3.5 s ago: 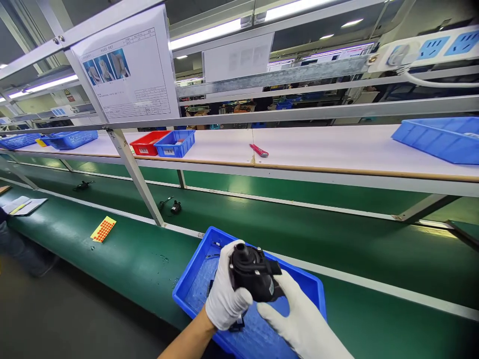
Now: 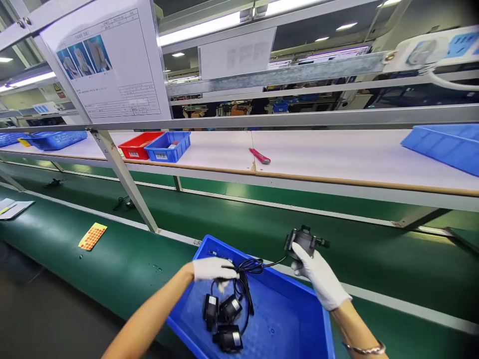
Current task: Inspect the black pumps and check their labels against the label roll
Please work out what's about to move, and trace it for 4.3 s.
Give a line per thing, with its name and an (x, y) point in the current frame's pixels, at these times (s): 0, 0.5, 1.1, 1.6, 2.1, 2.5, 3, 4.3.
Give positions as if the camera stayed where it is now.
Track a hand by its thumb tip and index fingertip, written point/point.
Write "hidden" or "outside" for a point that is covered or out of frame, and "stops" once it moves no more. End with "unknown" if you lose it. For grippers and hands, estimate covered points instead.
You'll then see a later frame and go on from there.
black pump with cable: (302, 244) (243, 240) (195, 236) stops
black pump with cable: (210, 309) (211, 308) (211, 307) (203, 305) (230, 266) (227, 274) (233, 286) hidden
left hand: (239, 273)/(237, 280) (237, 259)/(235, 248) (205, 326)/(209, 314) (197, 303)/(199, 296) (214, 253)/(240, 256) (210, 252)/(243, 258) (221, 287)/(226, 256) unknown

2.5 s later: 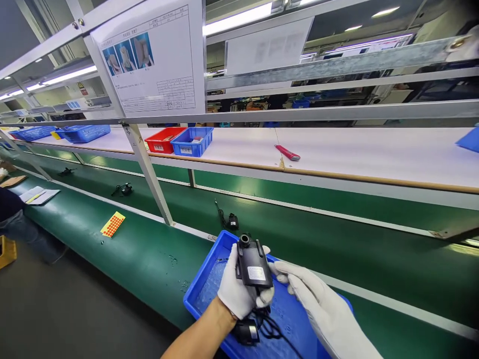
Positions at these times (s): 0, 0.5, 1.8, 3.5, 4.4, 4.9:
black pump with cable: (253, 263) (261, 275) hidden (290, 226) stops
black pump with cable: hidden hidden hidden hidden (258, 259) (270, 274)
left hand: (235, 242)/(269, 250) (251, 274)/(251, 247) unknown
right hand: (288, 276)/(273, 268) (253, 286)/(252, 261) unknown

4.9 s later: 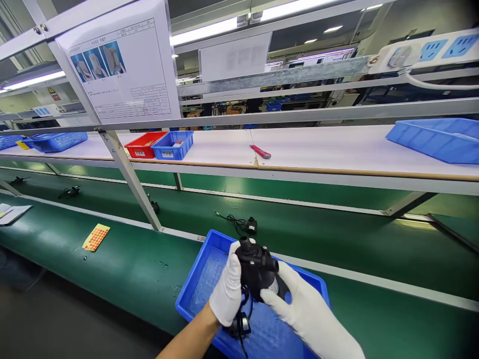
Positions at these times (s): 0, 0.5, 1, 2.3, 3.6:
black pump with cable: (256, 267) (256, 273) (268, 284) (276, 293) (279, 282)
left hand: (234, 253)/(255, 244) (231, 258)/(248, 244) (248, 316)/(230, 244) (186, 252)/(197, 246) (182, 250)/(188, 239)
right hand: (259, 283)/(253, 258) (262, 275)/(249, 262) (248, 299)/(247, 257) (264, 313)/(248, 267) (276, 291)/(262, 286)

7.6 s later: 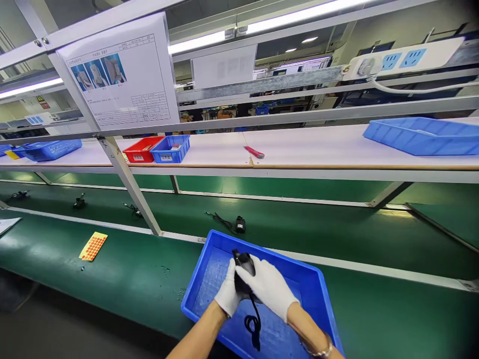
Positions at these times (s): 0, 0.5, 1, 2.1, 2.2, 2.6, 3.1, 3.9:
black pump with cable: (244, 273) (256, 289) (269, 304) (280, 313) (283, 313) (288, 314) (292, 325) (319, 263)
left hand: (232, 257)/(254, 268) (234, 257)/(284, 284) outside/(231, 260) (200, 261)/(214, 257) (197, 261)/(210, 256) (191, 261)/(205, 253) (190, 261)/(202, 252) (257, 231)/(256, 232)
right hand: (241, 265)/(243, 261) (281, 287)/(267, 274) (247, 310)/(248, 274) (260, 324)/(254, 281) (263, 323)/(256, 281) (269, 326)/(261, 283) (276, 332)/(265, 285) (314, 258)/(317, 278)

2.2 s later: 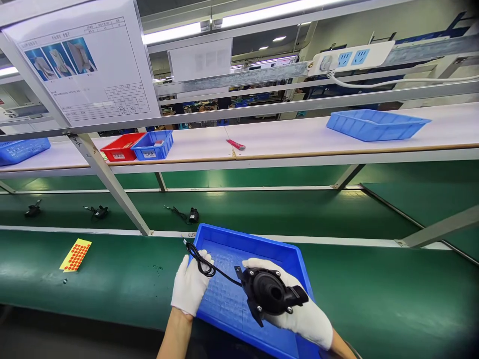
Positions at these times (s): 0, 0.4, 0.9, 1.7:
black pump with cable: (270, 291) (275, 291) (278, 300) (298, 242)
left hand: (189, 257)/(202, 251) (183, 258)/(196, 248) (182, 258)/(193, 247) (243, 220)/(243, 222)
right hand: (254, 304)/(245, 266) (259, 305)/(250, 267) (265, 310)/(253, 269) (293, 239)/(297, 256)

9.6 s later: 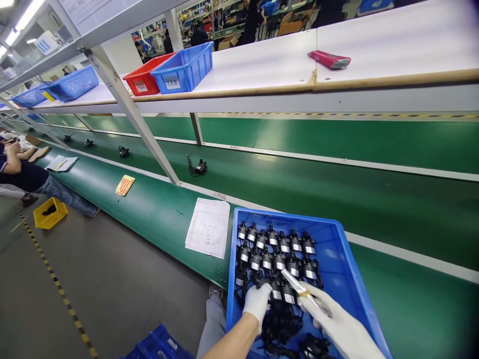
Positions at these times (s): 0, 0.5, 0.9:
black pump with cable: (261, 284) (253, 277) (254, 273)
silver label roll with yellow band: (301, 290) (314, 315) (289, 311)
left hand: (270, 282)/(271, 287) (259, 288)/(264, 292) (281, 300)/(264, 281)
right hand: (301, 295)/(296, 288) (307, 319)/(296, 302) (280, 313)/(273, 304)

